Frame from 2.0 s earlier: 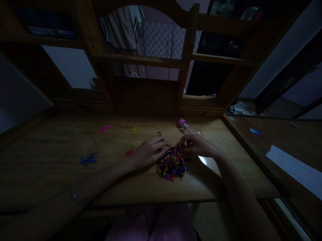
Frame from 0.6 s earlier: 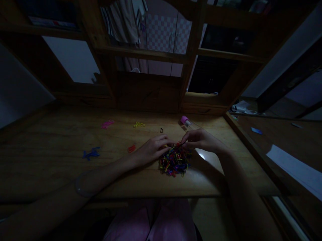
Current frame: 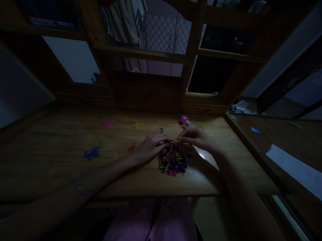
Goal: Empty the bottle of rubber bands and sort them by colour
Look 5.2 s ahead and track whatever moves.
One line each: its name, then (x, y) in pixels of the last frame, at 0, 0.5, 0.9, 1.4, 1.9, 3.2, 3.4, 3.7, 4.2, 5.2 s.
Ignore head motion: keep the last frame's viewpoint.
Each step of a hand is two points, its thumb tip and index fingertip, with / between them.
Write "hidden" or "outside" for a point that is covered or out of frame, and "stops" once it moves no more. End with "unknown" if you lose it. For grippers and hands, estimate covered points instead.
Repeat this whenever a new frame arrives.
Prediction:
small bunch of black rubber bands: hidden hidden hidden hidden (180, 141) (167, 139) (166, 138) (168, 139) (161, 130) (161, 131)
left hand: (169, 145)/(175, 142) (167, 143)/(176, 142) (168, 145)/(178, 143) (168, 143)/(173, 142) (168, 141)/(172, 139) (165, 142)/(172, 137) (166, 136)/(172, 136) (169, 140)/(173, 136) (162, 131)/(169, 126) (169, 148)/(176, 147)
right hand: (180, 140)/(179, 140) (179, 135)/(178, 137) (180, 133)/(179, 135) (184, 140)/(184, 139) (184, 144)/(184, 143) (174, 140)/(170, 140) (174, 139)/(169, 139) (176, 134)/(172, 133) (178, 133)/(175, 133) (182, 144)/(177, 142)

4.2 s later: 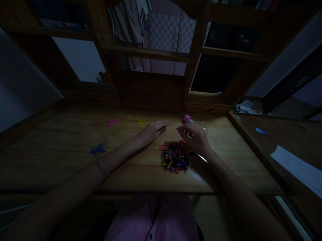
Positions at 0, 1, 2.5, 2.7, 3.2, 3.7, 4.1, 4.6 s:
yellow rubber band: hidden hidden (168, 143) (168, 143) (166, 138) (140, 119) hidden hidden
left hand: (165, 130)/(172, 124) (172, 146)/(179, 145) (170, 145)/(170, 144) (168, 145)/(169, 145) (167, 140)/(167, 137) (138, 117)/(140, 117) (156, 127)/(157, 126) (166, 146)/(168, 146)
right hand: (181, 131)/(178, 132) (185, 143)/(180, 140) (185, 138)/(184, 138) stops

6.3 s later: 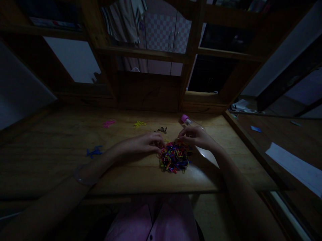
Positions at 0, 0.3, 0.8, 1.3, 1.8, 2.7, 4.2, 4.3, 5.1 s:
pink rubber band: (160, 151) (161, 151) (161, 149) (158, 146) (112, 122) hidden hidden hidden hidden
yellow rubber band: hidden hidden hidden hidden hidden hidden (162, 150) (163, 150) (145, 121)
left hand: (162, 152)/(166, 149) (162, 154)/(167, 149) (160, 151)/(162, 152) (157, 148)/(160, 148) (114, 123)/(114, 121) (152, 130)/(153, 132) (161, 157)/(165, 155) (161, 157)/(165, 155) (143, 122)/(149, 122)
right hand: (181, 138)/(180, 139) (181, 138)/(180, 139) (180, 138)/(180, 139) (181, 138)/(180, 139) (181, 138)/(180, 138) (185, 153)/(179, 146) (180, 146)/(180, 143) (180, 146)/(181, 143) (175, 141)/(177, 138)

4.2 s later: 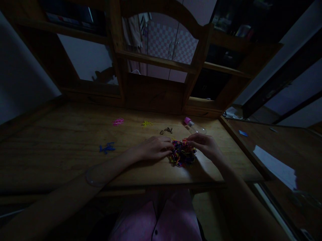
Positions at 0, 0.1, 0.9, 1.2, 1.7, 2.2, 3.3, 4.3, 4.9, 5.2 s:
yellow rubber band: (173, 147) (173, 147) (158, 121) (147, 117) (152, 119) hidden hidden hidden hidden hidden
red rubber band: (186, 141) (186, 141) (184, 140) (149, 142) (145, 145) hidden hidden hidden hidden hidden
left hand: (172, 152)/(174, 152) (172, 153)/(174, 152) (157, 121)/(160, 122) (147, 113)/(149, 114) (152, 117)/(154, 118) (170, 149)/(173, 149) (170, 152)/(173, 153) (173, 145)/(176, 140) (174, 148)/(175, 145) (173, 149)/(174, 147)
right hand: (188, 143)/(188, 141) (189, 144)/(188, 141) (186, 138)/(187, 137) (151, 141)/(150, 139) (180, 142)/(175, 141) (179, 162)/(174, 162) (187, 167)/(184, 165) (188, 155)/(187, 155) (182, 153)/(181, 152) (184, 154)/(184, 153)

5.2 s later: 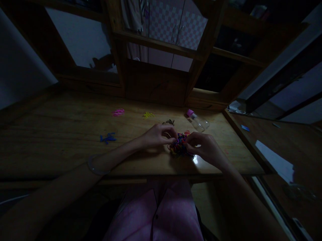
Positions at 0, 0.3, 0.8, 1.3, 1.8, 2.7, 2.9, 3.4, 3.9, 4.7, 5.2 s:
small bunch of red rubber bands: (186, 143) (184, 141) (182, 138) (186, 134) (183, 136) (146, 135) stops
dark rubber band: hidden (179, 145) (178, 140) (179, 139) (179, 139) (148, 104) (148, 104) (131, 112) (133, 140) (167, 122) hidden
left hand: (175, 141)/(177, 139) (178, 148)/(183, 139) (178, 143)/(179, 139) (178, 142)/(179, 138) (178, 143)/(182, 134) (149, 102)/(148, 103) (150, 102)/(149, 102) (131, 109)/(133, 109) (131, 138)/(132, 137) (168, 118)/(169, 119) (177, 131)/(180, 130)
right hand: (187, 146)/(187, 145) (184, 143)/(185, 143) (182, 139)/(182, 140) (185, 136)/(186, 138) (185, 137)/(185, 139) (149, 136)/(147, 137) (151, 132)/(149, 135) (185, 114)/(182, 114) (188, 115)/(184, 115) (194, 114)/(190, 114) (196, 113)/(192, 113)

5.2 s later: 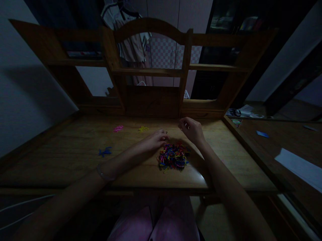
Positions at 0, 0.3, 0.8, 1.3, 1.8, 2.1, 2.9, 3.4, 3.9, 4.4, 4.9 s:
red rubber band: hidden hidden hidden hidden hidden hidden hidden (168, 143) (170, 143) (145, 142) (139, 151)
left hand: (167, 142)/(171, 141) (166, 143)/(167, 143) (159, 137)/(160, 135) (151, 134)/(152, 134) (159, 155)/(162, 152) (159, 157)/(161, 152) (158, 157)/(161, 152) (158, 157)/(161, 153) (157, 156)/(160, 152) (154, 155)/(157, 155) (156, 157)/(158, 161)
right hand: (183, 123)/(181, 124) (183, 124)/(180, 125) (182, 125)/(179, 125) (165, 145)/(166, 144) (173, 142)/(173, 142) (182, 137)/(180, 135) (180, 143)/(182, 142) (174, 143)/(174, 141) (173, 143)/(174, 142) (150, 142)/(150, 141) (161, 127)/(161, 126)

